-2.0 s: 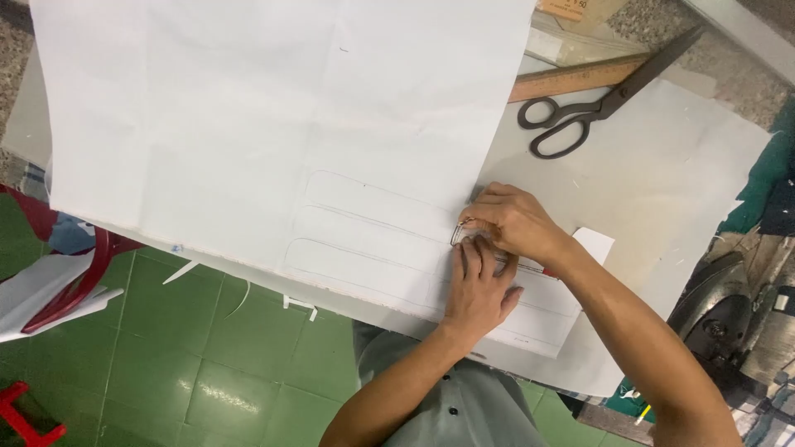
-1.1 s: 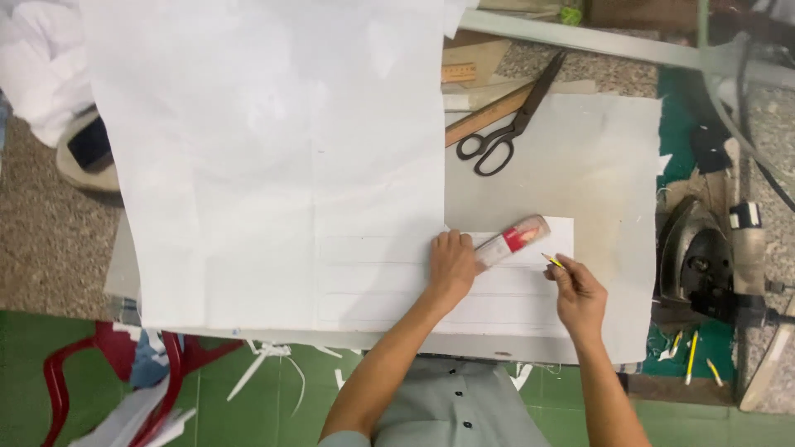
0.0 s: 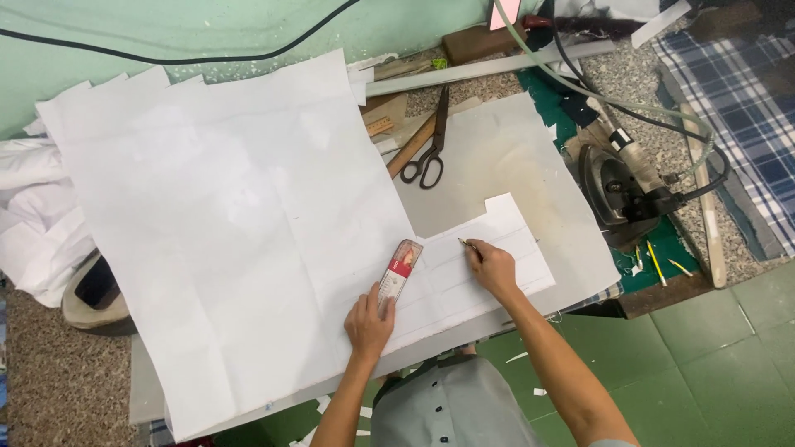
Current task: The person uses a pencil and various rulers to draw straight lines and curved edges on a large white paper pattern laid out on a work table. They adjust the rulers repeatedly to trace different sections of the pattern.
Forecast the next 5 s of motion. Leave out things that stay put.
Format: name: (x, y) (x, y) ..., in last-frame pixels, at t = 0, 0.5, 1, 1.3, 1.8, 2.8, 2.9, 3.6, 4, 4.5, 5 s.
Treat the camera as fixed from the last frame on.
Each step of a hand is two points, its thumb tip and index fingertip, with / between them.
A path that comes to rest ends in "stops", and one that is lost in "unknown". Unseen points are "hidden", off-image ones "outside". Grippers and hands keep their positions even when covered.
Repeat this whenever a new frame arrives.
short yellow pencil: (466, 243) (468, 243) (474, 244) (479, 264) (490, 260) (505, 282) (507, 285) (505, 284) (439, 302) (362, 284) (375, 284)
red and white rounded template ruler: (395, 278) (390, 266) (390, 265) (390, 264) (391, 264) (392, 264) (392, 265) (391, 263) (335, 269) (317, 284) (317, 284)
left hand: (392, 298)/(379, 285) (392, 286)/(374, 272) (391, 287)/(375, 271) (392, 286)/(376, 271) (393, 287)/(375, 271) (394, 286)/(377, 272) (393, 286)/(376, 272) (393, 286)/(375, 271) (340, 293)/(320, 280) (322, 307)/(301, 294) (322, 308)/(301, 295)
right hand: (468, 249)/(468, 243) (472, 248)/(470, 244) (479, 248)/(476, 246) (485, 270)/(481, 266) (496, 266)/(494, 261) (513, 291)/(509, 286) (511, 295)/(507, 289) (513, 293)/(509, 288) (444, 313)/(442, 302) (367, 291)/(366, 285) (380, 291)/(379, 287)

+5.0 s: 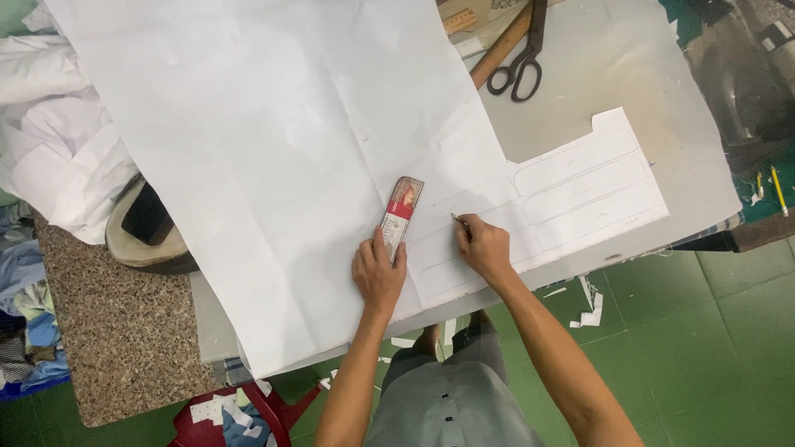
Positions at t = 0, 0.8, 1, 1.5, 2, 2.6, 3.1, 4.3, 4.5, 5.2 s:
short yellow pencil: (457, 219) (460, 242) (463, 242) (472, 245) (474, 268) (487, 270) (513, 254) (597, 178) (538, 196) (521, 190)
red and white rounded template ruler: (396, 219) (396, 218) (398, 217) (398, 218) (396, 218) (398, 217) (400, 219) (464, 264) (461, 266) (443, 268)
large white pattern paper: (304, 139) (304, 139) (304, 139) (304, 139) (304, 139) (304, 139) (304, 139) (435, 117) (439, 116) (419, 120)
left hand: (402, 245)/(379, 230) (402, 244)/(380, 230) (403, 245)/(380, 230) (402, 245)/(379, 230) (402, 244)/(380, 230) (403, 243)/(381, 229) (407, 246)/(382, 230) (456, 283)/(448, 253) (426, 273)/(405, 246) (360, 268)/(327, 251)
right hand: (464, 226)/(461, 221) (465, 251)/(464, 246) (468, 250)/(465, 244) (478, 253)/(474, 247) (484, 277)/(478, 272) (495, 276)/(490, 272) (519, 273)/(511, 259) (559, 211)/(580, 174) (509, 233)/(523, 192) (495, 220)/(510, 187)

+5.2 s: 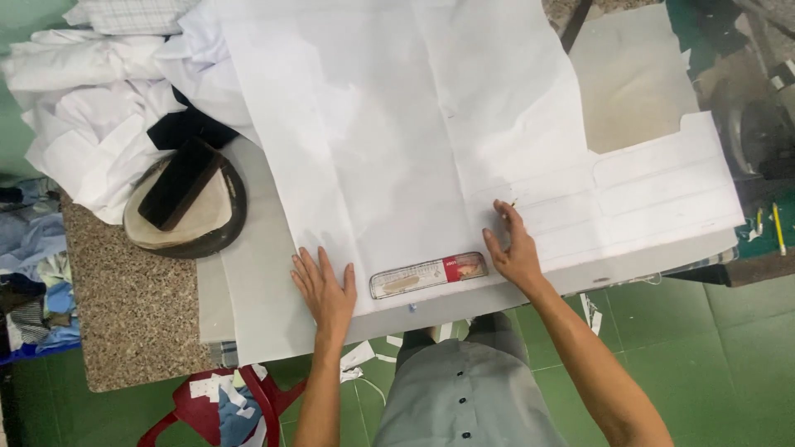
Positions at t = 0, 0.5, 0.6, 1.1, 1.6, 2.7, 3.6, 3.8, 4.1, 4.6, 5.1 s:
short yellow pencil: (511, 206) (540, 202) (540, 202) (540, 204) (464, 229) hidden hidden hidden hidden hidden (531, 255)
red and white rounded template ruler: (429, 274) (422, 274) (422, 276) (421, 276) (421, 274) (416, 275) (423, 278) (422, 276) (441, 269) (457, 269) (446, 266)
left hand: (349, 268)/(320, 249) (478, 295)/(463, 267) (480, 295)/(464, 266) (481, 295)/(458, 265) (468, 296)/(448, 267) (464, 293)/(447, 271) (461, 290)/(469, 270) (447, 280)/(470, 268) (424, 278)/(474, 266) (421, 271)/(469, 263) (429, 265)/(462, 262)
right hand: (483, 233)/(500, 202) (509, 232)/(526, 201) (510, 233)/(525, 201) (511, 233)/(525, 204) (471, 229)/(469, 226) (431, 259)/(438, 261) (491, 263)/(493, 267) (497, 290)/(493, 292) (418, 312)/(416, 308) (389, 305)/(392, 312) (537, 262)/(534, 255)

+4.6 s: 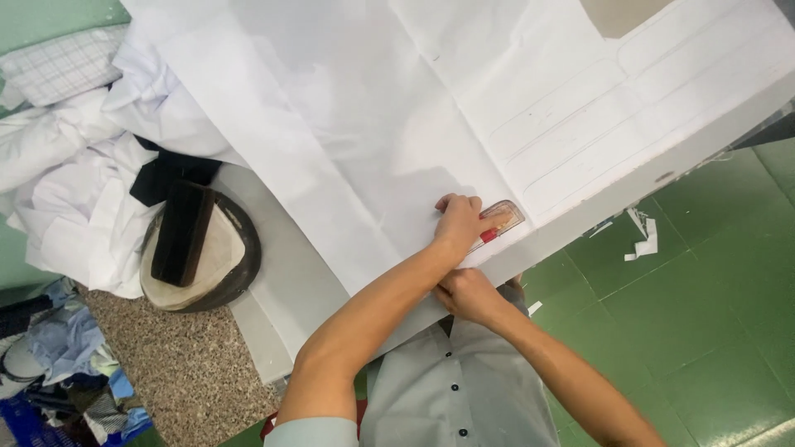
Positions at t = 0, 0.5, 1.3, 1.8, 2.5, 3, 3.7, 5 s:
short yellow pencil: hidden (573, 179) (647, 61) hidden hidden hidden hidden hidden
red and white rounded template ruler: (493, 223) (481, 225) (457, 242) (458, 240) (471, 238) stops
dark wooden straight ruler: hidden hidden hidden hidden outside outside (469, 155) (382, 230)
left hand: (456, 239)/(505, 212) (463, 229)/(496, 215) (516, 203)/(508, 188) (523, 159)/(508, 146) (538, 129)/(502, 131) (541, 133)/(503, 134) (426, 171)/(412, 150) (386, 233)/(372, 229)
right hand: (435, 286)/(440, 291) (583, 184)/(576, 177) (654, 73)/(638, 67) outside outside outside (686, 177)/(682, 179) (547, 141)/(555, 134)

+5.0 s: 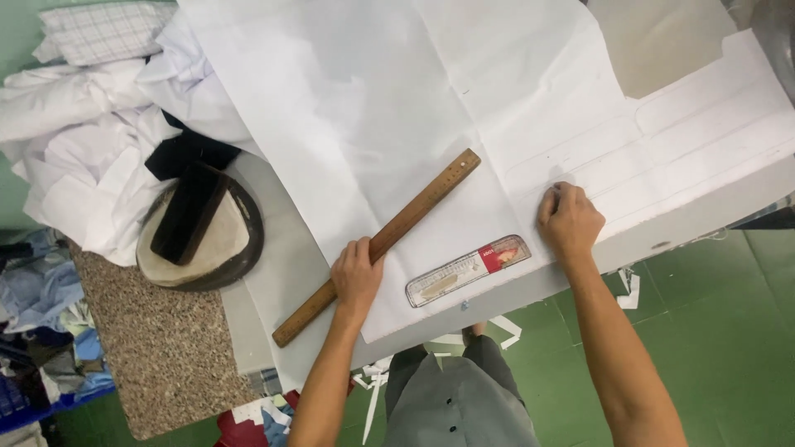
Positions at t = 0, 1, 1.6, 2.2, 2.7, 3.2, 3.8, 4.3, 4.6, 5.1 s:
short yellow pencil: hidden hidden (579, 198) (568, 196) (534, 195) (462, 190) (411, 239) hidden hidden hidden
red and white rounded template ruler: (467, 271) (467, 271) (467, 271) (452, 249) (448, 243) (449, 243) (438, 247) (434, 248) (448, 243) (451, 242)
dark wooden straight ruler: (379, 246) (365, 285) (341, 233) stops
left hand: (383, 251)/(370, 245) (377, 283)/(376, 265) (484, 304)/(464, 279) (503, 268)/(475, 243) (502, 263)/(473, 237) (499, 262)/(475, 237) (499, 261)/(476, 238) (498, 261)/(478, 244) (502, 261)/(484, 234) (480, 254)/(490, 227)
right hand: (552, 192)/(560, 187) (573, 232)/(579, 206) (577, 202)/(575, 191) (556, 197)/(557, 193) (541, 192)/(538, 189) (472, 188)/(466, 185) (419, 234)/(415, 233) (427, 237)/(430, 241) (475, 217)/(478, 223) (527, 224)/(524, 227)

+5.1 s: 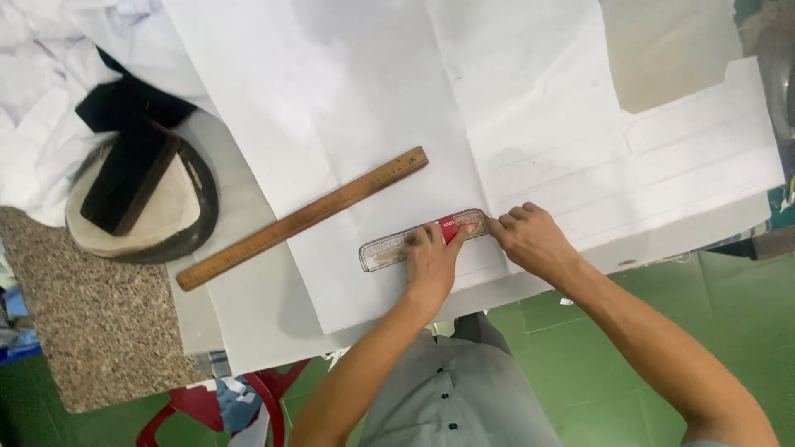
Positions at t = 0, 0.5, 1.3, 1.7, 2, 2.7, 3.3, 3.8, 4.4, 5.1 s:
short yellow pencil: hidden hidden (557, 232) (647, 228) hidden hidden hidden hidden hidden hidden
red and white rounded template ruler: (422, 240) (453, 231) (450, 228) (431, 236) (427, 249) stops
large white pattern paper: (416, 112) (416, 112) (416, 112) (416, 112) (416, 112) (455, 74) (504, 109) (502, 126) (520, 126) (413, 99)
light wooden ruler: hidden hidden hidden hidden hidden hidden outside (426, 6) outside (159, 251)
left hand: (450, 254)/(464, 227) (414, 236)/(467, 227) (421, 237)/(464, 226) (436, 242)/(430, 202) (400, 213)/(380, 188) (353, 142)/(371, 110) (386, 45)/(383, 54) (385, 22)/(391, 18) outside (234, 304)/(191, 296)
right hand: (502, 229)/(498, 231) (387, 280)/(384, 277) (566, 235)/(563, 230) (649, 224)/(646, 226) (585, 156)/(582, 157) (434, 164)/(459, 119) (503, 163)/(542, 132) (495, 180)/(491, 205) (486, 201)/(470, 235) (394, 266)/(370, 223)

